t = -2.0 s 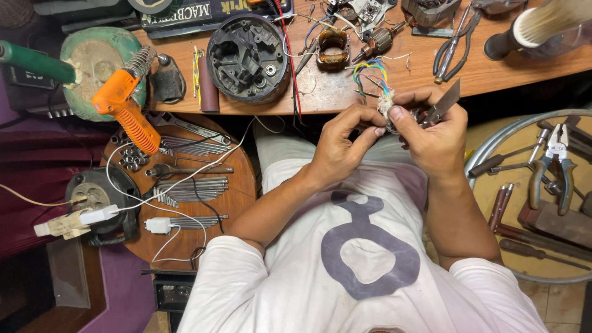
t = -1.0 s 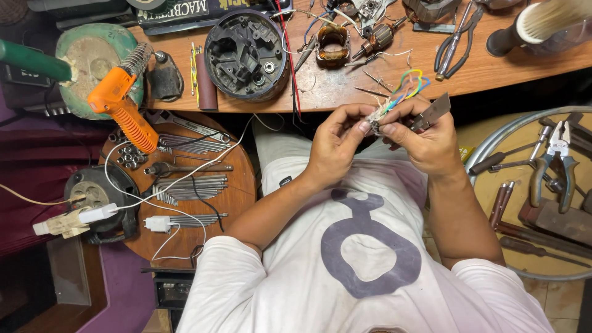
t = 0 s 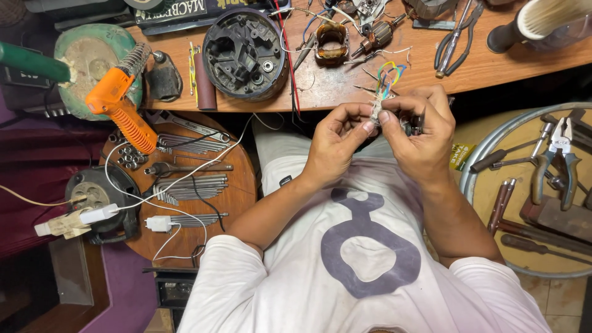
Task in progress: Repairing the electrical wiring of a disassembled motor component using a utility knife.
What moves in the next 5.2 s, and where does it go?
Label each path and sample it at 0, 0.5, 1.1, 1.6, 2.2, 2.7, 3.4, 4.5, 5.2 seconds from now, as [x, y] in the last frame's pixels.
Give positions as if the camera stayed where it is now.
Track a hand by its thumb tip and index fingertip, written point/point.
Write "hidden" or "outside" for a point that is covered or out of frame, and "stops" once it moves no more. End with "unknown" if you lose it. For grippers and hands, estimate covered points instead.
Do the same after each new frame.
utility knife with dark red handle: [418, 121] [418, 124] [409, 109] [403, 120] [410, 112] [413, 110] [417, 100] [419, 117] [441, 105]
left hand: [373, 125]/[374, 111] [362, 117]/[363, 104] [365, 120]/[369, 109] [368, 122]/[368, 110] [375, 125]/[371, 111] [379, 130]/[381, 123] stops
right hand: [383, 112]/[386, 105] [383, 119]/[388, 114] [388, 105]/[387, 105] [378, 113]/[393, 105] [377, 112]/[382, 113] [388, 116]/[388, 112] [399, 94]/[394, 99] [381, 113]/[386, 108] [413, 105]/[421, 93]

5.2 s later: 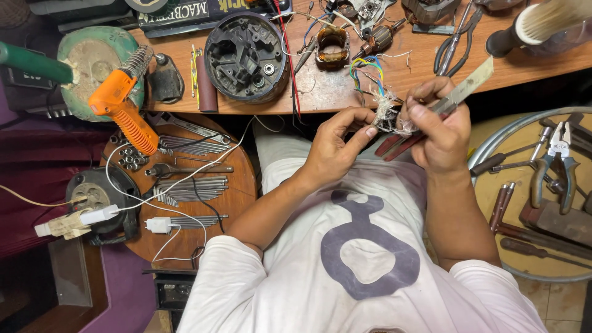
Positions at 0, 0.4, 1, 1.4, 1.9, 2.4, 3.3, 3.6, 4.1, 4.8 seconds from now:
utility knife with dark red handle: [441, 107] [402, 132] [403, 137] [435, 107] [428, 111] [426, 119] [451, 108] [419, 124] [419, 127] [462, 92]
left hand: [378, 131]/[381, 123] [372, 126]/[375, 121] [371, 118]/[374, 114] [382, 134]/[384, 129] [379, 129]/[381, 124] [380, 132]/[381, 127] [385, 133]/[387, 126] [384, 136]/[386, 131] [379, 136]/[381, 130] [376, 145]/[378, 140]
right hand: [414, 107]/[422, 95] [377, 129]/[394, 116] [372, 133]/[390, 126] [404, 97]/[430, 91] [401, 99]/[423, 95] [389, 116]/[415, 102] [415, 104]/[445, 92] [391, 114]/[416, 107] [391, 121]/[407, 112] [445, 81]/[466, 72]

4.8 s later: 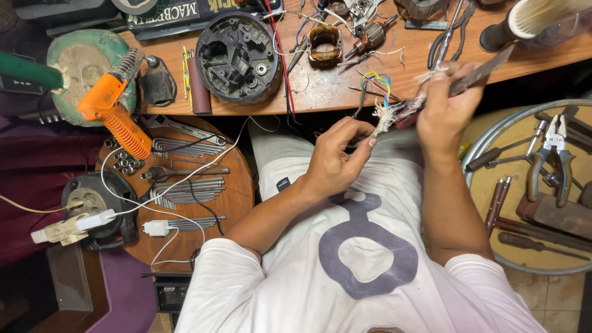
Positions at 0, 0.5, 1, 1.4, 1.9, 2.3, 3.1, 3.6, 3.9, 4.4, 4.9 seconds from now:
motor switch with colored wires and frayed white wrapping: [385, 114] [381, 109] [383, 111] [387, 112] [386, 114] [378, 112] [367, 110] [372, 109] [377, 123] [367, 110] [384, 127]
utility knife with dark red handle: [456, 87] [421, 117] [429, 118] [458, 90] [463, 90] [420, 119] [410, 122] [401, 130] [393, 131] [409, 128] [399, 130]
left hand: [371, 142]/[373, 137] [373, 133]/[378, 128] [374, 137]/[379, 130] [374, 142]/[376, 134] [377, 139]/[379, 133] [377, 134]/[376, 124] [353, 108]/[357, 109] [370, 121]/[372, 121] [371, 122]/[374, 124] [355, 108]/[358, 111] [378, 122]/[381, 120]
right hand: [439, 76]/[459, 67] [389, 106]/[412, 104] [390, 119]/[415, 102] [430, 81]/[456, 68] [429, 72]/[457, 70] [384, 112]/[408, 103] [404, 124]/[407, 105] [378, 116]/[378, 114] [384, 114]/[383, 114] [377, 131]/[379, 125] [393, 111]/[388, 110]

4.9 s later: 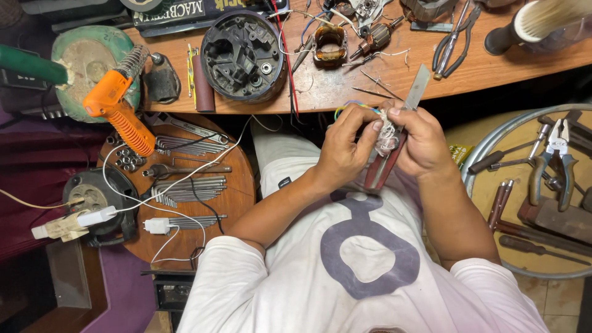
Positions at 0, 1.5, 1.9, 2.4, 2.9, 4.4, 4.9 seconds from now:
motor switch with colored wires and frayed white wrapping: [385, 128] [382, 114] [368, 106] [366, 105] [368, 102] [368, 110] [374, 115]
utility knife with dark red handle: [400, 131] [420, 118] [387, 132] [386, 131] [387, 124] [400, 118] [408, 113]
left hand: [380, 122]/[383, 121] [377, 129]/[376, 116] [369, 124]/[363, 112] [368, 124]/[362, 113] [371, 118]/[363, 107] [361, 121]/[362, 116] [359, 123]/[360, 120]
right hand: [394, 112]/[390, 111] [394, 120]/[409, 92] [390, 138]/[383, 121] [389, 134]/[383, 119] [385, 123]/[385, 108] [370, 116]/[371, 119] [390, 109]/[387, 109]

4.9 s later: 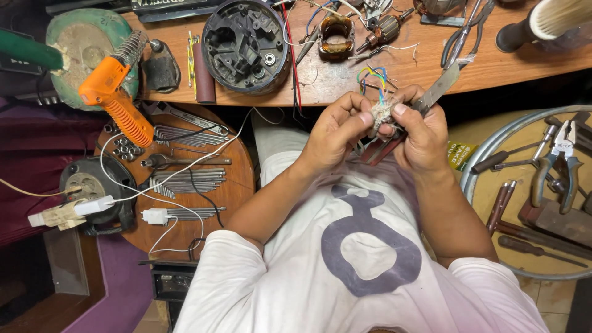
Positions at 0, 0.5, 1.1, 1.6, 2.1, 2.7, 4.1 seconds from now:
motor switch with colored wires and frayed white wrapping: [382, 110] [369, 99] [378, 108] [371, 113] [369, 103] [379, 113] [393, 123]
utility knife with dark red handle: [418, 109] [397, 125] [417, 112] [405, 119] [396, 123] [418, 111] [432, 117]
left hand: [367, 119]/[368, 115] [365, 112]/[351, 98] [375, 127]/[365, 105] [360, 106]/[357, 106] [364, 106]/[362, 106] [368, 110]/[369, 108] [381, 129]/[382, 126]
right hand: [399, 104]/[396, 104] [400, 132]/[397, 113] [378, 122]/[386, 106] [386, 123]/[386, 121] [372, 117]/[375, 108] [404, 103]/[390, 109] [394, 119]/[385, 114]

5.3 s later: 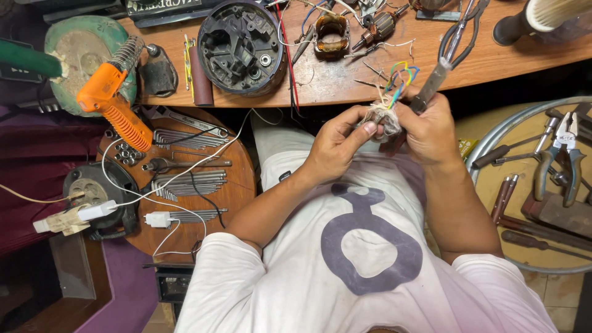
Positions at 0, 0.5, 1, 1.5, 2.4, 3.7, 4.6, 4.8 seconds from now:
motor switch with colored wires and frayed white wrapping: [384, 112] [390, 120] [381, 114] [387, 111] [386, 112] [385, 110] [371, 108] [376, 110]
utility knife with dark red handle: [419, 104] [433, 108] [423, 108] [434, 104] [427, 109] [427, 105] [437, 112] [428, 114]
left hand: [374, 126]/[383, 122] [381, 136]/[386, 128] [370, 126]/[375, 117] [366, 125]/[373, 115] [371, 125]/[376, 115] [371, 127]/[366, 133] [376, 118]/[368, 107] [384, 129]/[372, 120]
right hand: [383, 107]/[383, 102] [396, 112]/[397, 111] [391, 112]/[394, 103] [403, 103]/[401, 107] [395, 107]/[388, 115] [397, 99]/[404, 94] [399, 114]/[402, 116] [386, 117]/[393, 108]

